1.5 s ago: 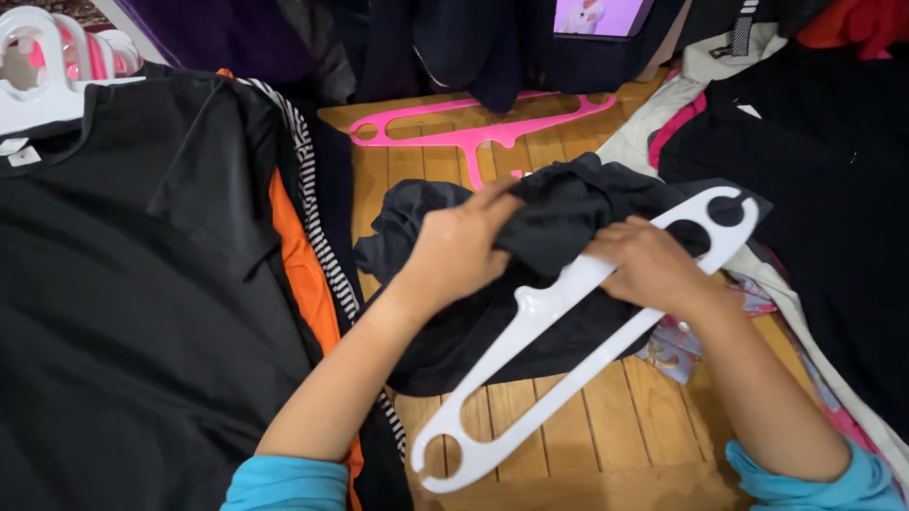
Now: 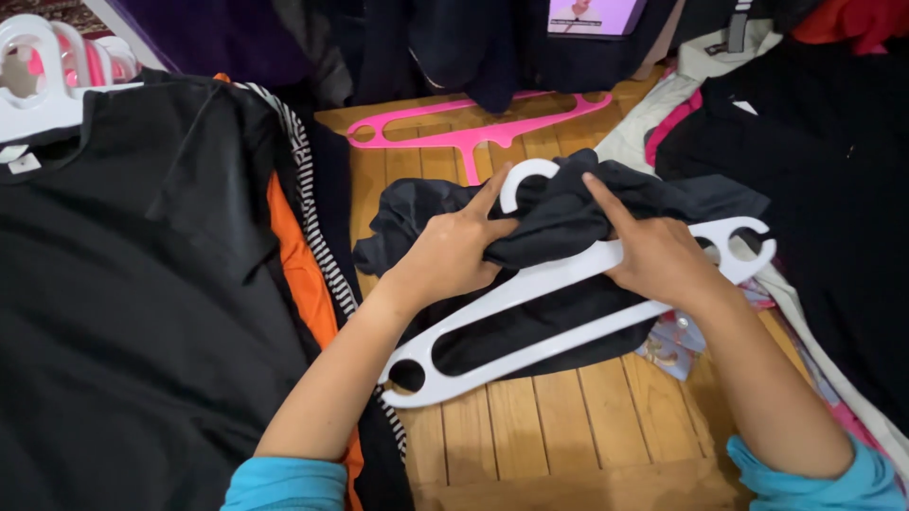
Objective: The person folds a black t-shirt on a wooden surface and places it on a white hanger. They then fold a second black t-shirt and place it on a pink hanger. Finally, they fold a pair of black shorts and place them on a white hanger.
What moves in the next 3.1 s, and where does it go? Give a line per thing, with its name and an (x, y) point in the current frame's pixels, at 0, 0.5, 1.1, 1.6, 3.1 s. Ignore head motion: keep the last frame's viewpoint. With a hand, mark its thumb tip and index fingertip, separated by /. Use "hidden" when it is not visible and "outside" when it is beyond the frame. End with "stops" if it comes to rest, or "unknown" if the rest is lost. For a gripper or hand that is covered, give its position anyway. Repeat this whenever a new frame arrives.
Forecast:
white plastic hanger: (571, 291) (635, 245) (673, 226) (636, 273) (483, 140)
black t-shirt: (547, 248) (535, 261) (535, 244) (536, 287) (533, 255)
left hand: (485, 266)/(513, 233) (428, 191)/(438, 164) (432, 271)/(440, 264) (508, 243)/(490, 225) (447, 193)/(428, 205)
right hand: (610, 269)/(592, 179) (632, 247)/(650, 180) (667, 203)/(701, 147) (605, 252)/(605, 197) (574, 236)/(572, 235)

